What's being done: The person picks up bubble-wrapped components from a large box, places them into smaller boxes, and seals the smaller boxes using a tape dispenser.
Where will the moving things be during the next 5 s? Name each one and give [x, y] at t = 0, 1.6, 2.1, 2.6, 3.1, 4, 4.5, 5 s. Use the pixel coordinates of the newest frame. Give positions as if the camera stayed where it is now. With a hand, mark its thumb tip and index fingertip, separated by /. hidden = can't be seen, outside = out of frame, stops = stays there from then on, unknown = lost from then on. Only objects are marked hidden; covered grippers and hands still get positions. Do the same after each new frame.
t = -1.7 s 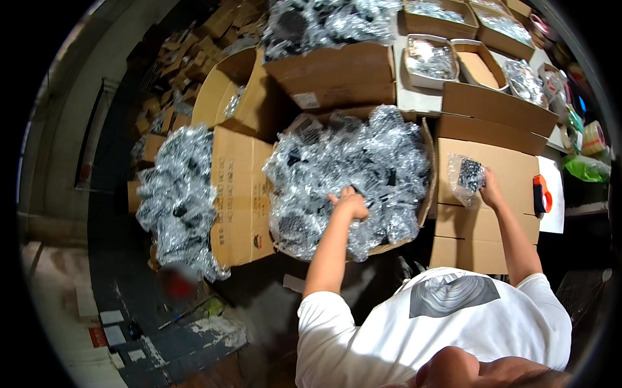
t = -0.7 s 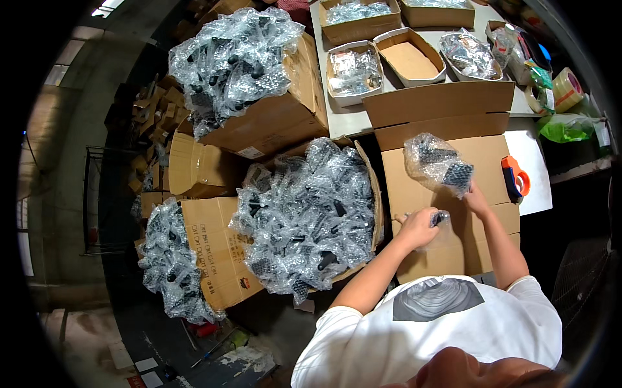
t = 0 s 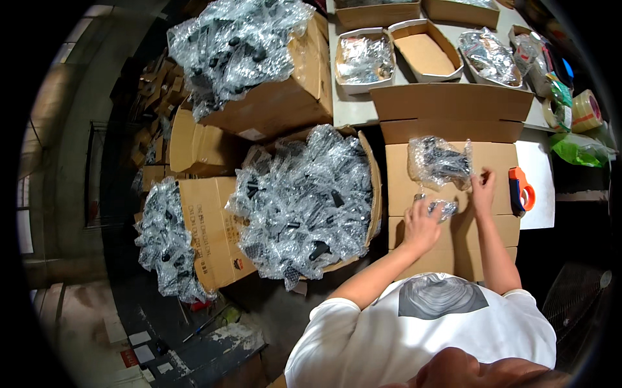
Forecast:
bubble-wrapped black component: [435, 208] [440, 195] [445, 194] stops
orange and blue tape dispenser: [521, 190] [521, 190] [529, 182] [535, 180] [542, 178] stops
white cardboard tray: [492, 61] [492, 61] [492, 61] [493, 63] [501, 41] [504, 176] [515, 182] [534, 183]
clear bags of hardware: [490, 56] [490, 56] [490, 56] [491, 57] [496, 34] [487, 181] [483, 181] [495, 181]
left hand: [441, 228]/[439, 203] [443, 223]/[428, 192] [437, 209]/[419, 189] [443, 267]/[460, 258] [434, 273]/[458, 259] [453, 261]/[455, 250] [454, 255]/[450, 249] [461, 243]/[452, 239]
right hand: [469, 174]/[477, 168] [451, 199]/[453, 187] [521, 196]/[521, 180] [502, 82]/[499, 88] [519, 70]/[513, 65] [494, 219]/[516, 204] [505, 221]/[529, 219] [531, 228]/[550, 222]

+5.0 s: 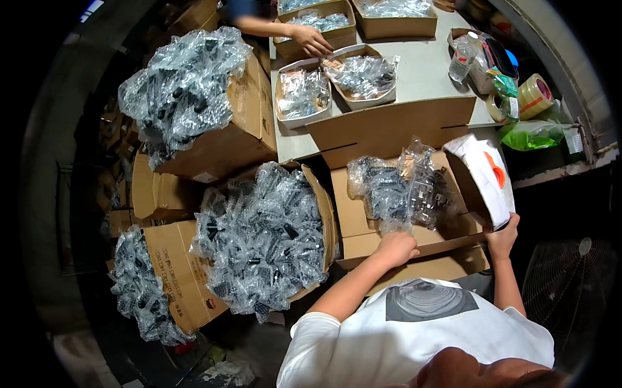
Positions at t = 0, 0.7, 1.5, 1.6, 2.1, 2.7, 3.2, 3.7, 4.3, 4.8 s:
orange and blue tape dispenser: [497, 172] [497, 172] [497, 172] [497, 172] [505, 154] [422, 194] [432, 211] [431, 214] [433, 219] [429, 222]
small brown cardboard box: [410, 213] [406, 198] [407, 190] [403, 190] [408, 189] [408, 186] [410, 190] [412, 196] [411, 192] [407, 192]
white cardboard tray: [480, 181] [417, 66] [429, 70] stops
left hand: [417, 252]/[408, 250] [410, 229]/[401, 226] [404, 202]/[399, 190] [400, 202]/[397, 185] [404, 199]/[402, 188] [408, 168]/[409, 179] [401, 133]/[391, 138] [399, 152]/[394, 144] [410, 236]/[406, 192] [414, 233]/[409, 189]
right hand: [488, 223]/[507, 213] [433, 71]/[447, 79] [433, 198]/[437, 172] [455, 174]/[459, 159] [498, 165]/[509, 161] [420, 217]/[434, 201] [427, 240]/[435, 213] stops

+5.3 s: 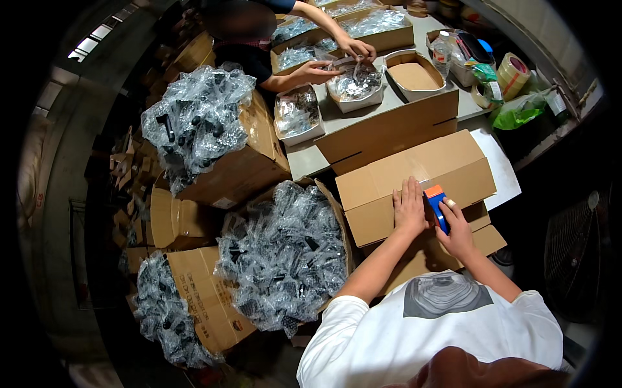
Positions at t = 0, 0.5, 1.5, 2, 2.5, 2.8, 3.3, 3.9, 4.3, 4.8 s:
orange and blue tape dispenser: [438, 207] [445, 233] [456, 156] [437, 187] [437, 187] [437, 187] [437, 187] [439, 177] [410, 178] [399, 203]
small brown cardboard box: [416, 187] [415, 184] [411, 183] [410, 185] [410, 199] [417, 201] [424, 200] [435, 195] [431, 193] [429, 194]
left hand: [426, 224]/[415, 182] [427, 224]/[423, 180] [431, 216]/[428, 194] [398, 219]/[382, 222] [375, 237]/[386, 240] [383, 226]/[364, 225] [392, 207]/[391, 204] [393, 209]/[388, 212] [387, 206]/[385, 205] [372, 205]/[378, 202]
right hand: [440, 227]/[443, 203] [448, 251]/[449, 233] [446, 188]/[437, 171] [367, 178]/[357, 164] [361, 188]/[368, 190] [370, 189]/[375, 191] [349, 194]/[363, 188] [450, 208]/[444, 190] [430, 201]/[433, 178] [427, 203]/[405, 192]

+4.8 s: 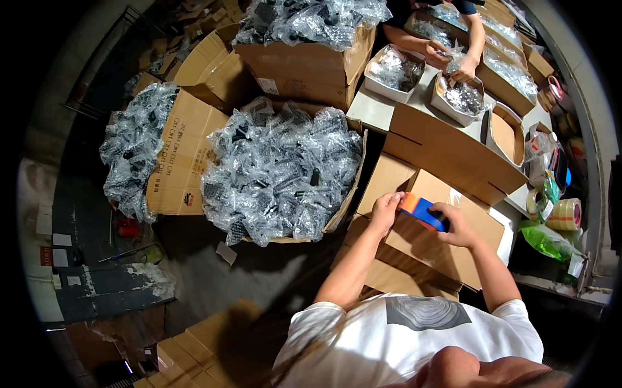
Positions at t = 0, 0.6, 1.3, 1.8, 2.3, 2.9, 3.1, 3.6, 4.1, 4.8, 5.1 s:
orange and blue tape dispenser: [424, 211] [434, 214] [486, 240] stops
small brown cardboard box: [442, 228] [444, 231] [436, 231] [446, 238] [442, 240] [441, 241] [433, 238] [431, 243] [429, 241] [424, 239] [430, 242]
left hand: [394, 192]/[400, 194] [392, 204]/[387, 207] [412, 164]/[414, 165] [465, 204]/[458, 203] [475, 219]/[463, 212] [471, 225]/[460, 216] [461, 215]/[454, 210] [468, 212]/[454, 212] [469, 210]/[458, 209] [468, 226]/[471, 218] [476, 225]/[482, 220]
right hand: [440, 233]/[433, 208] [446, 231]/[434, 208] [481, 259]/[491, 243] [459, 268]/[467, 263] [460, 266]/[467, 270] [454, 266]/[460, 263] [452, 269]/[465, 275] [444, 249]/[446, 241] [448, 246]/[452, 239] [454, 255]/[462, 260] [453, 250]/[451, 249]

